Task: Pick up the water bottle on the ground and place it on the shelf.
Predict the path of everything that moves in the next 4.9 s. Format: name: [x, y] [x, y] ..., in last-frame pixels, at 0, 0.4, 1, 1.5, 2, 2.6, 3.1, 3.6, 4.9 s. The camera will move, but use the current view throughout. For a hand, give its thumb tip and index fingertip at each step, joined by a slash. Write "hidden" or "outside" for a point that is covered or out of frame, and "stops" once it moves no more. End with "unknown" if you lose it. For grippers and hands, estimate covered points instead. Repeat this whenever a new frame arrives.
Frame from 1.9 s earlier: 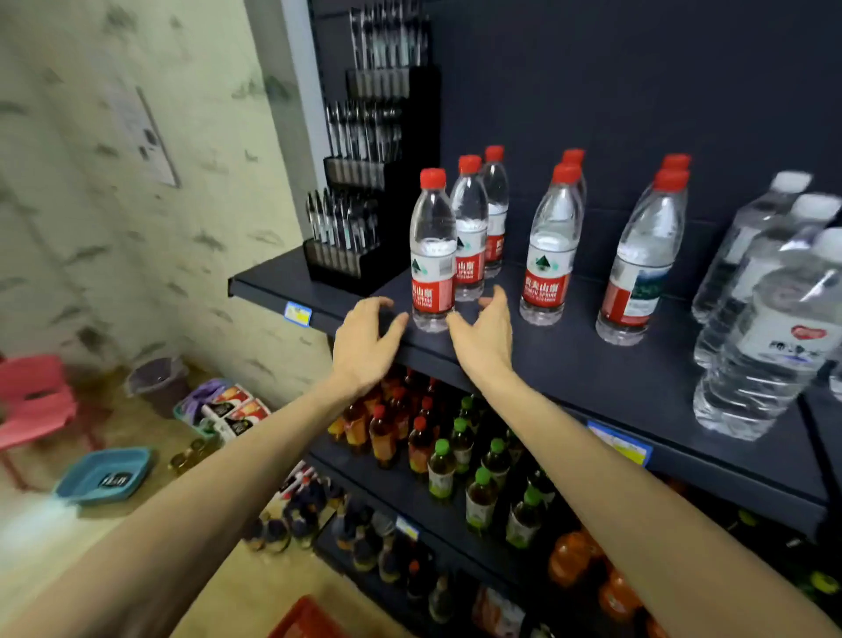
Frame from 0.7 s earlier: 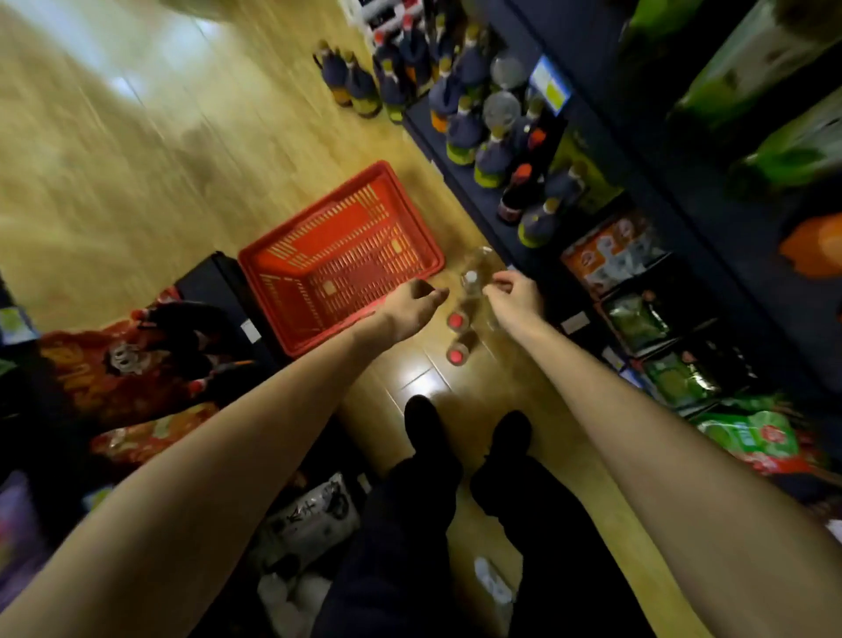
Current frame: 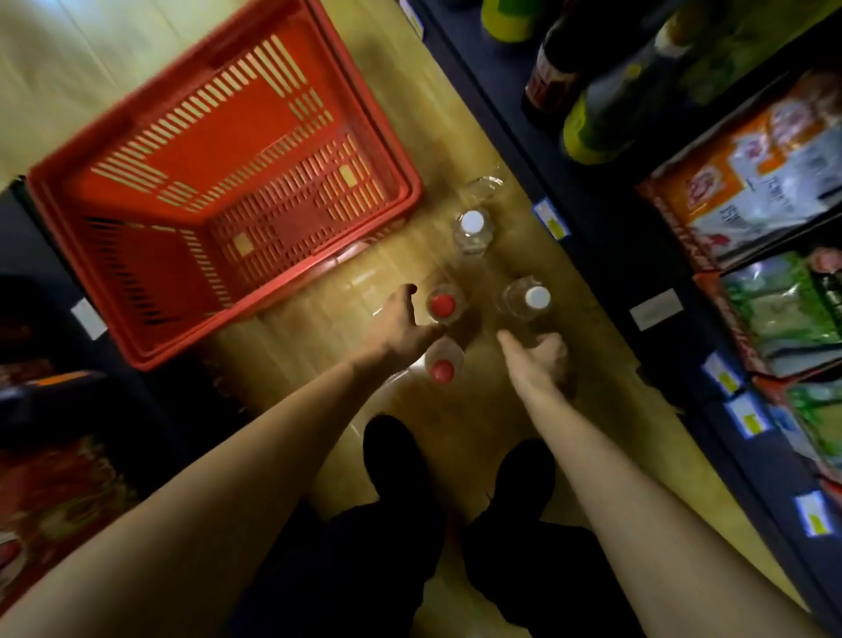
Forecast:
white-capped water bottle: [526, 299] [527, 299] [521, 299] [550, 14] hidden hidden hidden hidden hidden
left hand: [453, 330]/[413, 292] [470, 318]/[437, 283] [460, 313]/[442, 287] unknown
right hand: [505, 331]/[539, 332] [501, 316]/[552, 289] [494, 314]/[532, 293] [425, 73]/[593, 28] unknown

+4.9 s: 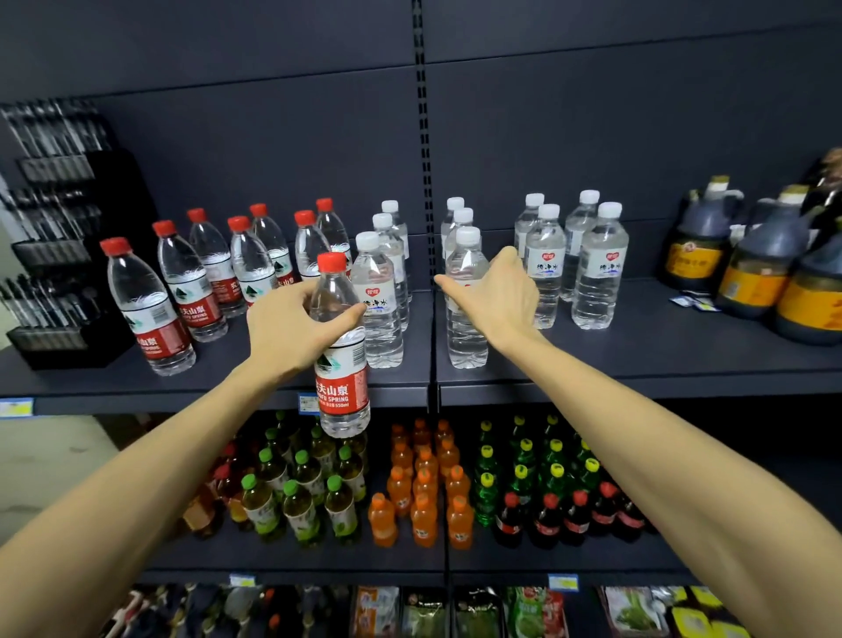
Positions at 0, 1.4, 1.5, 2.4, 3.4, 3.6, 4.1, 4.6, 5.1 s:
red-capped water bottle: [338, 349] [165, 346] [188, 326] [216, 304] [209, 294] stops
left hand: [359, 297]/[338, 311] [33, 353]/[74, 369] [28, 364]/[68, 383] [79, 378]/[110, 398] [192, 632]/[177, 637] outside outside outside outside
right hand: [437, 274]/[494, 271] [134, 383]/[187, 348] [161, 363]/[208, 327] [205, 337]/[252, 303] [221, 622]/[232, 603] outside outside outside outside

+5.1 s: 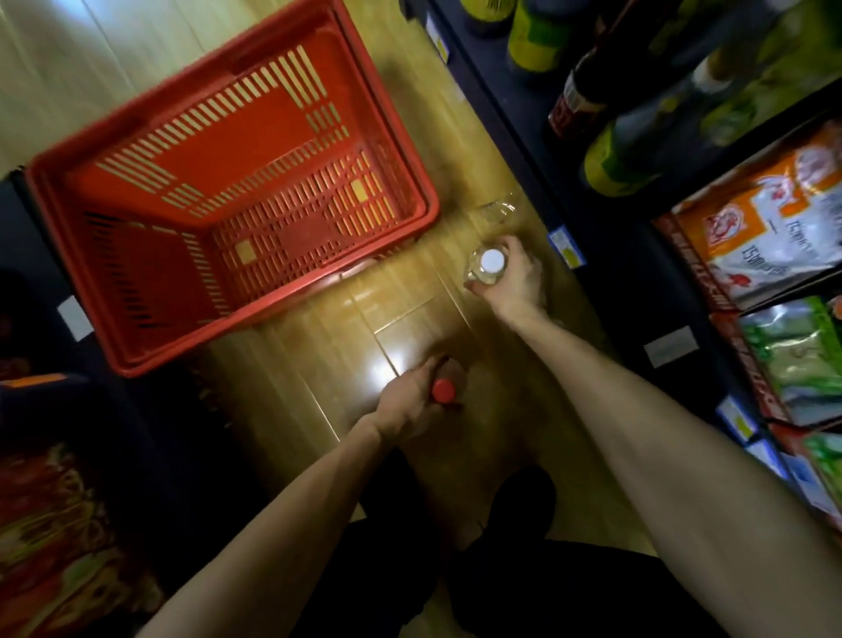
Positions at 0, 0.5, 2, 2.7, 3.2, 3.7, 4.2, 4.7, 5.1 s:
red-capped water bottle: [447, 384] [428, 345] hidden hidden hidden hidden hidden hidden hidden
white-capped water bottle: [488, 266] [514, 278] hidden hidden hidden hidden hidden hidden hidden
left hand: [462, 408]/[443, 351] [461, 355]/[431, 336] unknown
right hand: [466, 286]/[495, 247] [486, 287]/[529, 252] unknown

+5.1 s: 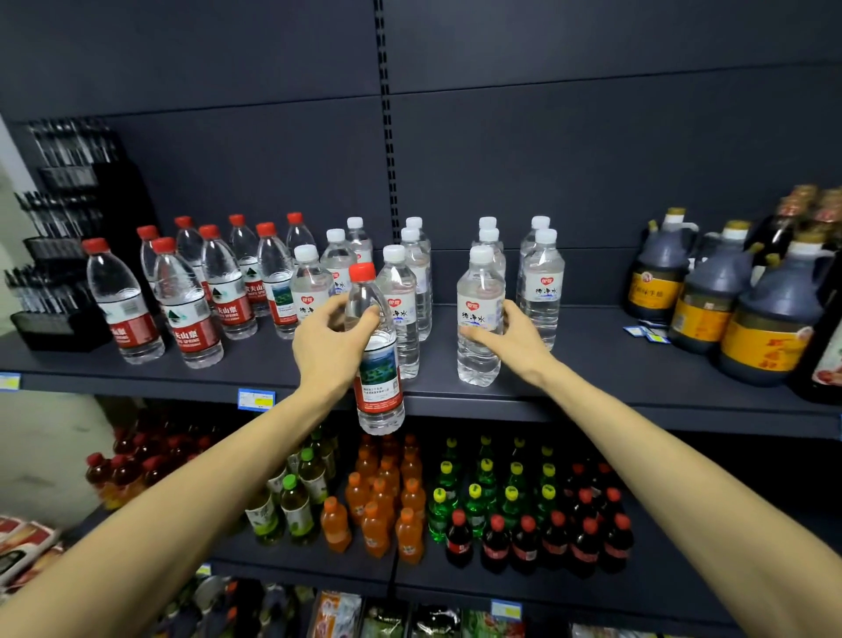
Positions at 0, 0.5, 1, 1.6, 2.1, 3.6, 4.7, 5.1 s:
red-capped water bottle: [374, 351] [378, 353] [367, 344] [220, 331] [250, 311] [256, 303] [255, 304] [245, 303]
left hand: [373, 303]/[370, 307] [380, 304]/[374, 310] [360, 293]/[354, 302] [200, 289]/[204, 292] [164, 322]/[163, 316] [189, 334]/[170, 302] [187, 340]/[173, 308] [177, 331]/[153, 307]
right hand: [465, 336]/[480, 312] [461, 336]/[480, 314] [385, 355]/[408, 313] [199, 370]/[234, 321] [226, 345]/[260, 315] [234, 351]/[277, 328] [227, 350]/[275, 332] [237, 349]/[267, 326]

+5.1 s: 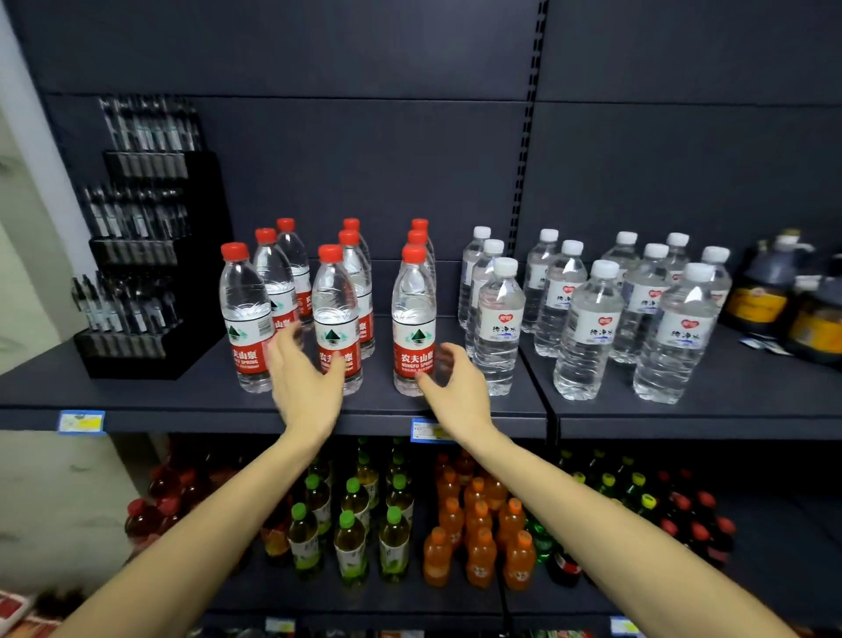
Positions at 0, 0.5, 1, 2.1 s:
left hand: [341, 354]/[306, 326] [474, 371]/[466, 340] [492, 363]/[475, 334] [619, 363]/[570, 328]
right hand: [416, 374]/[437, 346] [508, 356]/[526, 339] [504, 371]/[512, 348] [648, 368]/[658, 345]

